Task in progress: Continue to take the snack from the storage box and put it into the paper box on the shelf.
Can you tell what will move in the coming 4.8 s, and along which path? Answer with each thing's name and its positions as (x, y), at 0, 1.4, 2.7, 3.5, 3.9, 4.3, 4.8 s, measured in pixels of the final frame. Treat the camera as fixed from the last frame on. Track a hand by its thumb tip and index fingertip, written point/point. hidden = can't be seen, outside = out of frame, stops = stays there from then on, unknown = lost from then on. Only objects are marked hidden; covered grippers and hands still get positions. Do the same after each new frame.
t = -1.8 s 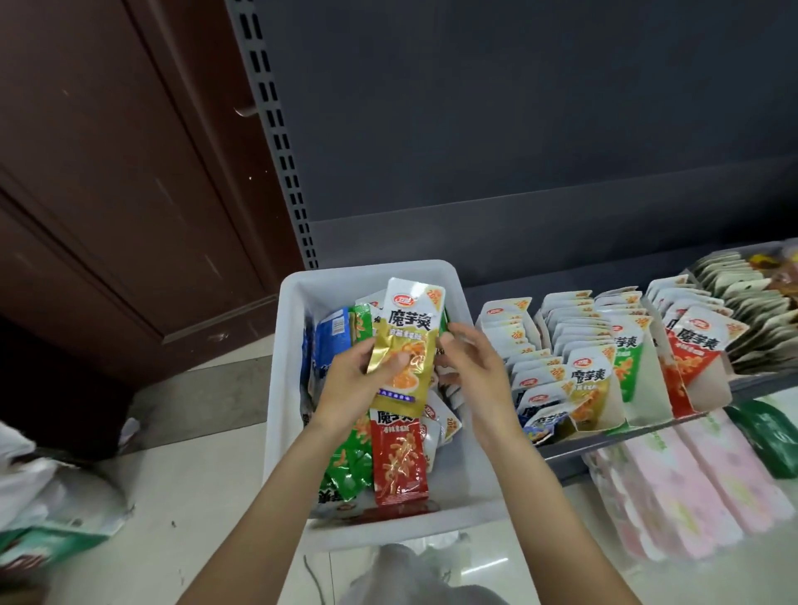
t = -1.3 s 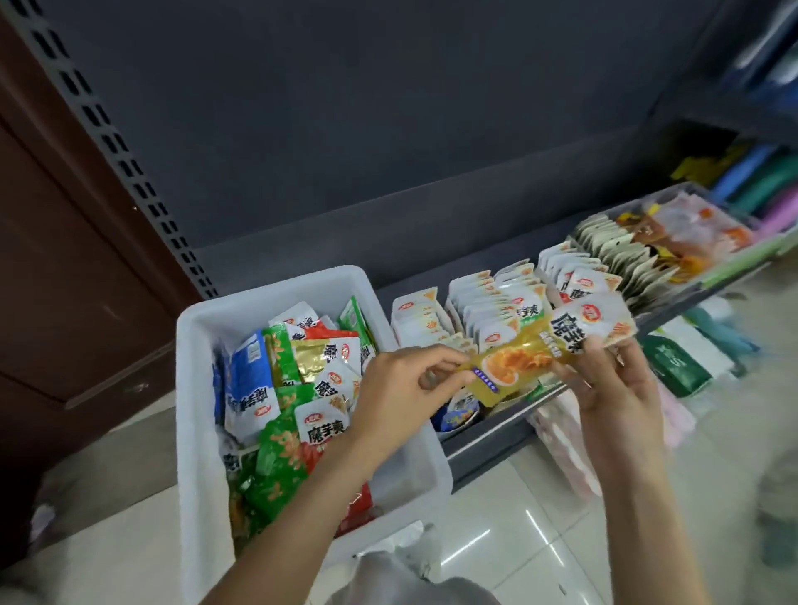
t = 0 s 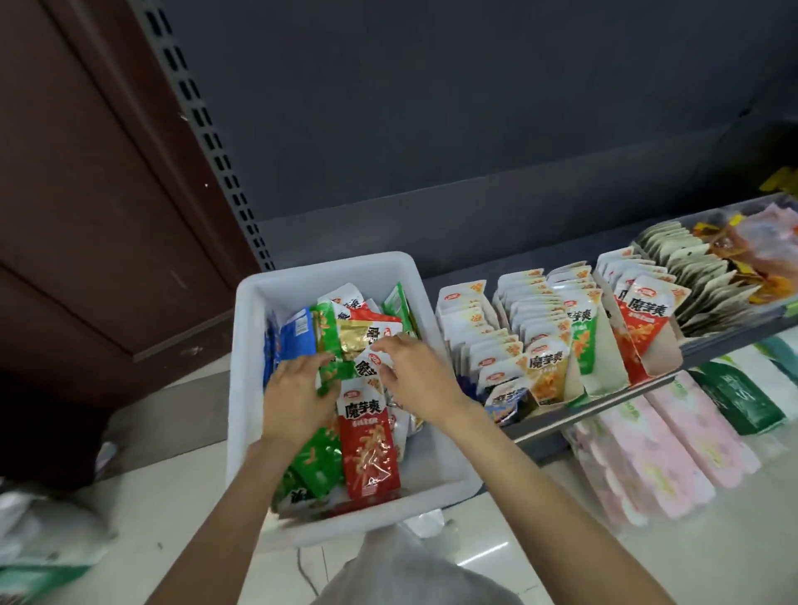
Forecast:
green snack packet: (349, 369) (652, 319) (582, 331) (582, 331) (582, 331) (582, 331) hidden
green snack packet: hidden (361, 369) (361, 369) (347, 368) (351, 337) (443, 341) (670, 348)
left hand: (338, 381)/(330, 356) (609, 313)/(625, 297) (476, 268)/(481, 263) (354, 391)/(335, 349) (362, 337)/(354, 299) (418, 342)/(422, 328) (622, 353)/(621, 345)
right hand: (381, 363)/(373, 343) (691, 336)/(685, 323) (582, 284)/(578, 264) (371, 361)/(369, 350) (380, 322)/(374, 321) (492, 328)/(497, 303) (708, 317)/(710, 316)

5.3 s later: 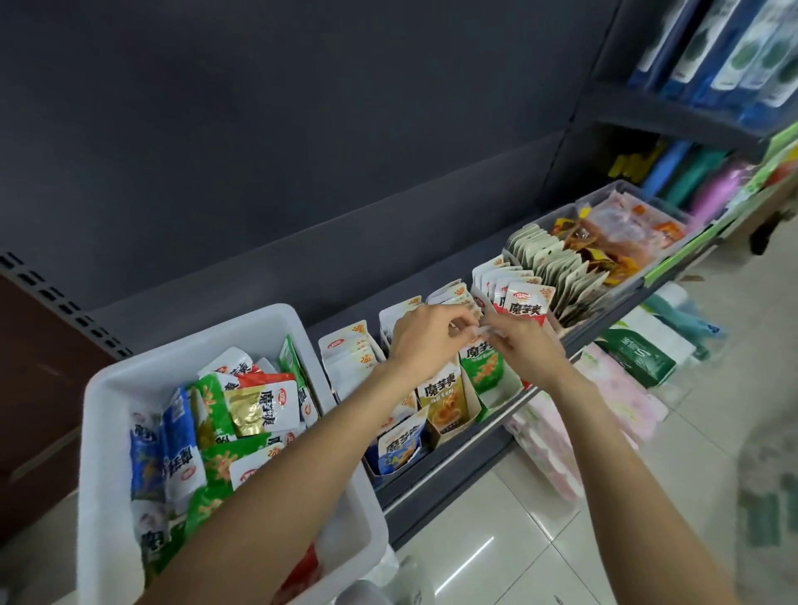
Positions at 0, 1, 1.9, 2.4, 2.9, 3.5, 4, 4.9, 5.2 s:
red snack packet: (284, 524) (284, 524) (458, 380) (565, 324) (524, 325) (545, 316) stops
green snack packet: hidden hidden hidden hidden hidden (258, 534) (264, 514) (462, 391) (498, 360)
left hand: (480, 323)/(479, 322) (245, 516)/(227, 455) (405, 399)/(407, 376) (544, 316)/(552, 287) (517, 285)/(521, 276) (257, 389)/(266, 375) (267, 526)/(258, 459) (352, 431)/(352, 402) (441, 379)/(442, 341)
right hand: (487, 337)/(480, 334) (260, 505)/(249, 444) (489, 383)/(485, 376) (603, 308)/(600, 301) (539, 312)/(539, 288) (361, 393)/(348, 384) (289, 531)/(282, 465) (505, 384)/(508, 383) (530, 338)/(529, 331)

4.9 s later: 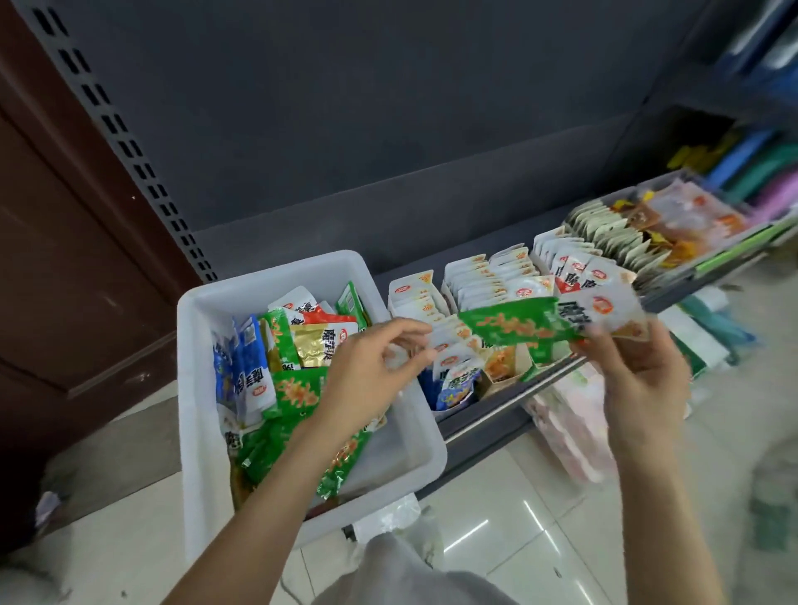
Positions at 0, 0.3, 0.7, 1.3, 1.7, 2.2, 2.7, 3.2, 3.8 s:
green snack packet: (281, 443) (281, 443) (281, 443) (281, 443) (325, 439) (303, 396) (431, 349) (589, 300) (540, 324)
left hand: (434, 354)/(436, 329) (510, 324)/(512, 291) (510, 316)/(510, 297) (317, 403)/(311, 378) (341, 441)/(316, 406) (304, 400)/(304, 388) (418, 362)/(415, 344) (553, 291)/(555, 269) (472, 249)/(475, 254)
right hand: (588, 322)/(597, 316) (593, 300)/(592, 293) (557, 297)/(560, 272) (354, 396)/(341, 387) (364, 409)/(344, 384) (354, 366)/(350, 330) (465, 322)/(459, 311) (600, 280)/(601, 273) (561, 275)/(553, 265)

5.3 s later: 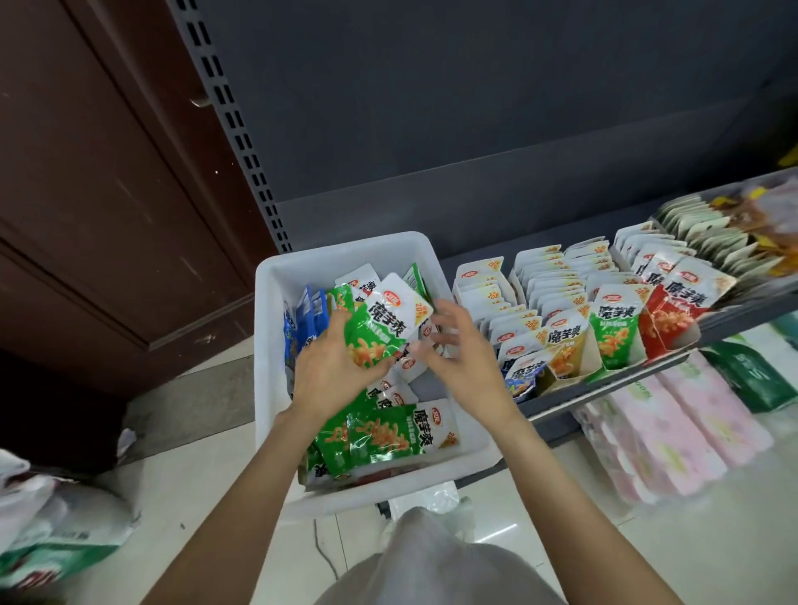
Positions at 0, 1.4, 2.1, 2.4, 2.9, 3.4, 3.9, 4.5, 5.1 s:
green snack packet: (379, 324) (625, 321) (622, 320) (622, 320) (622, 320) (622, 320) hidden hidden hidden
green snack packet: (368, 402) (368, 402) (390, 408) (392, 407) (422, 345) (669, 325) (651, 322) (620, 322) (620, 322)
green snack packet: (389, 433) (389, 433) (389, 433) (389, 433) (389, 433) (389, 433) (389, 433) (389, 433) (369, 420)
left hand: (396, 356)/(356, 316) (629, 263)/(629, 261) (393, 425)/(385, 388) (395, 433)/(393, 389) (417, 367)/(395, 359) (597, 351)/(611, 316) (650, 290)/(643, 292) (551, 273)/(549, 278) (378, 436)/(366, 380)
right hand: (411, 342)/(429, 300) (649, 294)/(655, 272) (408, 420)/(397, 385) (407, 430)/(405, 398) (461, 337)/(466, 318) (682, 328)/(689, 309) (662, 307)/(662, 302) (610, 300)/(606, 289) (397, 421)/(383, 375)

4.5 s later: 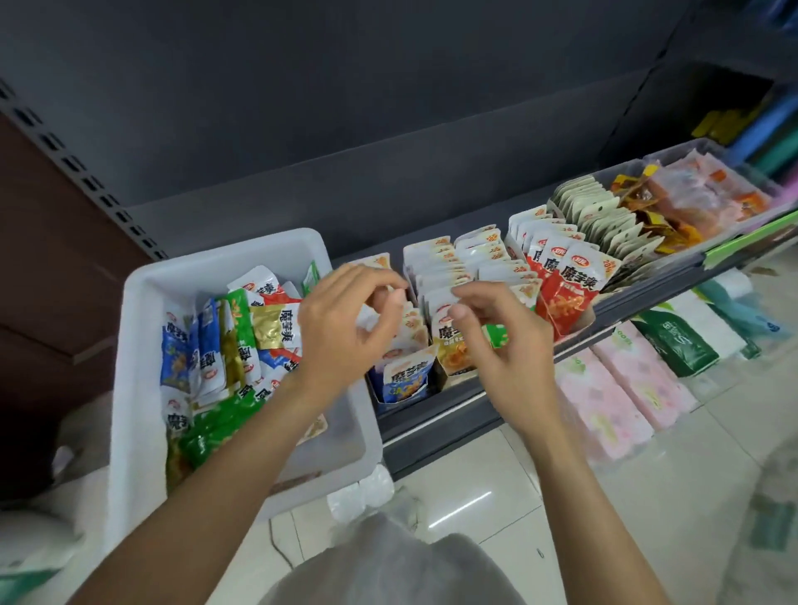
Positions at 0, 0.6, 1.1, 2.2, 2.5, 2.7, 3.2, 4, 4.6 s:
green snack packet: (237, 422) (264, 433) (232, 379) (527, 320) (510, 326) stops
green snack packet: hidden hidden (260, 430) (260, 430) (260, 430) (260, 430) (260, 430) (243, 389) (632, 283)
left hand: (391, 279)/(398, 282) (271, 449)/(262, 391) (236, 392)/(232, 370) (504, 361)/(502, 336) (496, 362)/(500, 342) (498, 367)/(503, 345) (276, 387)/(270, 363) (248, 413)/(251, 383) (480, 294)/(489, 284)
right hand: (457, 304)/(455, 291) (292, 431)/(280, 384) (242, 371)/(250, 363) (541, 294)/(540, 268) (518, 317)/(522, 292) (524, 305)/(548, 273) (348, 388)/(333, 384) (261, 374)/(273, 373) (668, 266)/(674, 267)

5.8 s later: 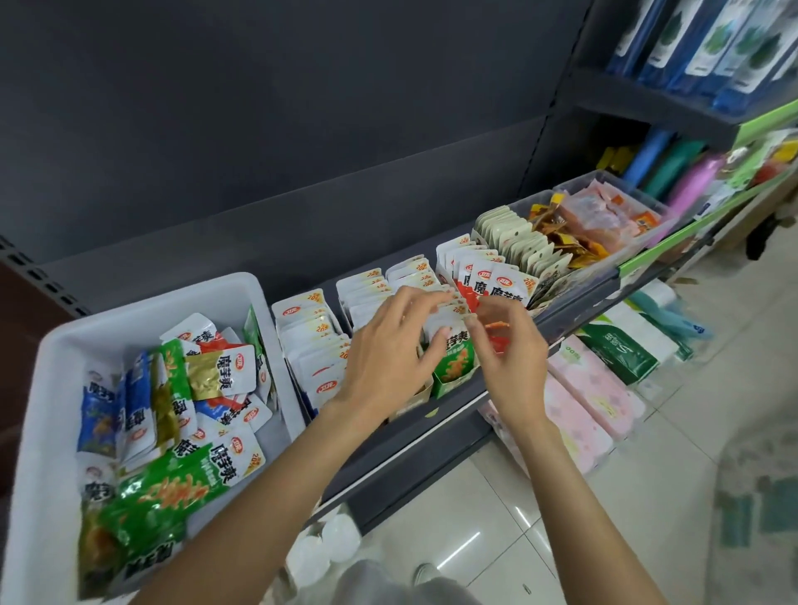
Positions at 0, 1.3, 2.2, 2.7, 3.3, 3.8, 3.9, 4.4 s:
green snack packet: (454, 348) (358, 358) hidden hidden hidden hidden hidden hidden
green snack packet: (185, 484) (212, 403) (457, 346) (449, 350) stops
green snack packet: hidden (163, 497) (163, 497) (163, 497) (163, 497) (180, 486) (183, 479) (178, 405)
left hand: (445, 322)/(445, 295) (197, 420)/(208, 408) (450, 325)/(454, 309) (426, 315)/(443, 298) (168, 404)/(158, 391) (184, 487)/(173, 429) (184, 496)/(174, 428) (161, 439)/(156, 412)
right hand: (468, 316)/(477, 300) (250, 382)/(253, 362) (469, 325)/(459, 321) (459, 351)/(470, 329) (276, 395)/(267, 391) (215, 450)/(225, 415) (223, 444)/(229, 419) (244, 361)/(225, 366)

